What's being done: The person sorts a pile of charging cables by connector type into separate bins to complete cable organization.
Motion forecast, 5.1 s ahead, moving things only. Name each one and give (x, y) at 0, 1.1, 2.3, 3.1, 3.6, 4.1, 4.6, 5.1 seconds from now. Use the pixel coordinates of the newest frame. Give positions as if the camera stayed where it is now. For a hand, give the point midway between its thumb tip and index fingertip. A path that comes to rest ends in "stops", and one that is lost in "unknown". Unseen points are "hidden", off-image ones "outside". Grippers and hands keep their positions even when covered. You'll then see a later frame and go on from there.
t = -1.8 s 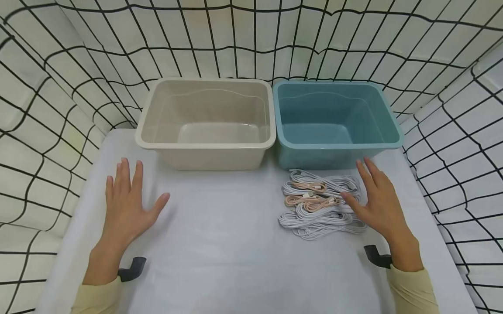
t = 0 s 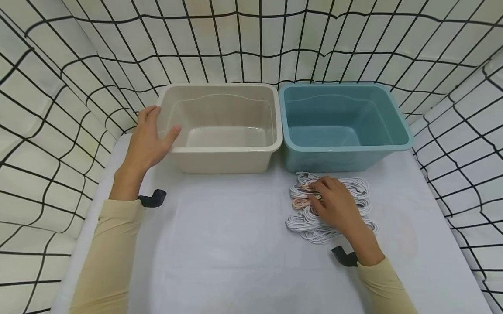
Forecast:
coiled pink cable: (314, 189) (317, 191) (309, 164) (271, 120) (251, 109) (235, 120) (227, 145) (227, 145)
right hand: (300, 191) (307, 192) (293, 167) (259, 122) (240, 112) (221, 105) (239, 127) (267, 157)

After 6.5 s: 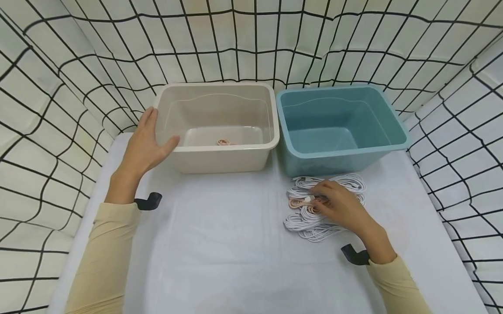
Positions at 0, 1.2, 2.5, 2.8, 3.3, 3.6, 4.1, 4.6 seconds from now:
coiled pink cable: (304, 202) (304, 208) (297, 180) (291, 173) (278, 149) (264, 130) (246, 110) (229, 142)
right hand: (300, 199) (297, 207) (285, 181) (279, 175) (265, 152) (251, 132) (235, 112) (243, 121)

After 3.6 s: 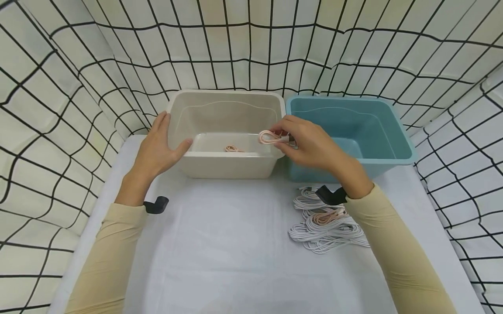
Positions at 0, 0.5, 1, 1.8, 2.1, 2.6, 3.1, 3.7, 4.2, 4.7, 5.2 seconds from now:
coiled pink cable: (274, 138) (257, 118) (238, 148) stops
coiled pink cable: (329, 216) (329, 216) (329, 216) (329, 216) (329, 216) (328, 217) (330, 213) (329, 213) (330, 207) (324, 191) (312, 169)
right hand: (262, 140) (247, 119) (254, 129) (309, 198) (316, 208) (318, 214) (324, 214) (319, 213) (319, 208) (312, 193) (301, 172)

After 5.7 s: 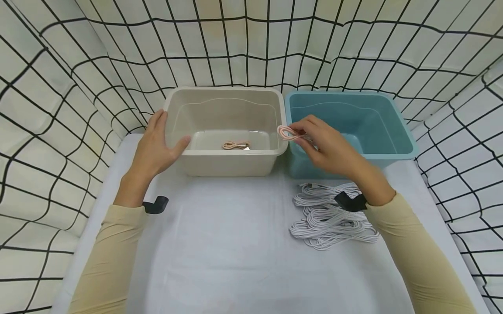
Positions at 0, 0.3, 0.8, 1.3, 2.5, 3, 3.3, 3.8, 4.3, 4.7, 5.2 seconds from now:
coiled pink cable: (292, 133) (273, 120) (245, 114) hidden hidden hidden hidden hidden hidden hidden hidden
coiled white cable: (334, 191) (334, 191) (334, 191) (334, 191) (334, 191) (334, 191) (327, 191) (330, 195) (332, 193) (342, 191) (346, 172)
right hand: (282, 136) (264, 123) (238, 115) (233, 116) (309, 183) (317, 190) (316, 192) (320, 199) (325, 198) (333, 193) (342, 174)

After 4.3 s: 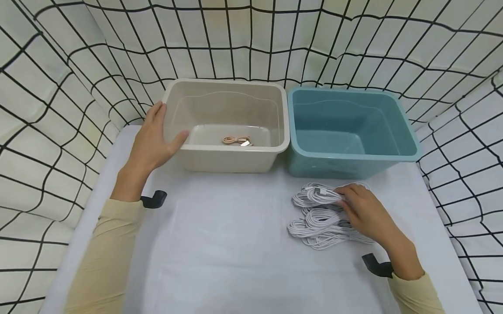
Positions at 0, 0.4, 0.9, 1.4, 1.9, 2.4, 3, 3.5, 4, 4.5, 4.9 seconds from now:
coiled white cable: (335, 195) (340, 194) (348, 175) (351, 144) (354, 125) (348, 117) (328, 148) stops
right hand: (326, 198) (334, 193) (344, 174) (346, 146) (346, 128) (341, 119) (336, 113) (333, 145) (331, 178) (313, 194) (310, 199)

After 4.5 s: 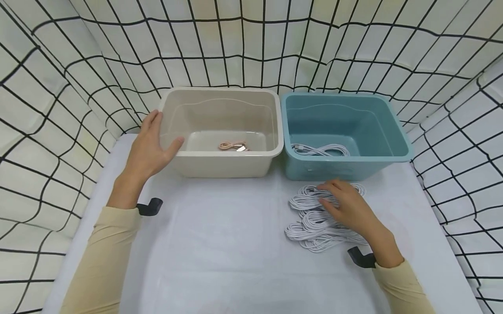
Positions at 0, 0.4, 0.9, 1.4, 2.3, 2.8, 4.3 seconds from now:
coiled white cable: (318, 201) (318, 201) (319, 202) (319, 202) (322, 199) (328, 191) (341, 132)
right hand: (308, 196) (306, 202) (306, 201) (307, 202) (311, 201) (321, 193) (338, 135)

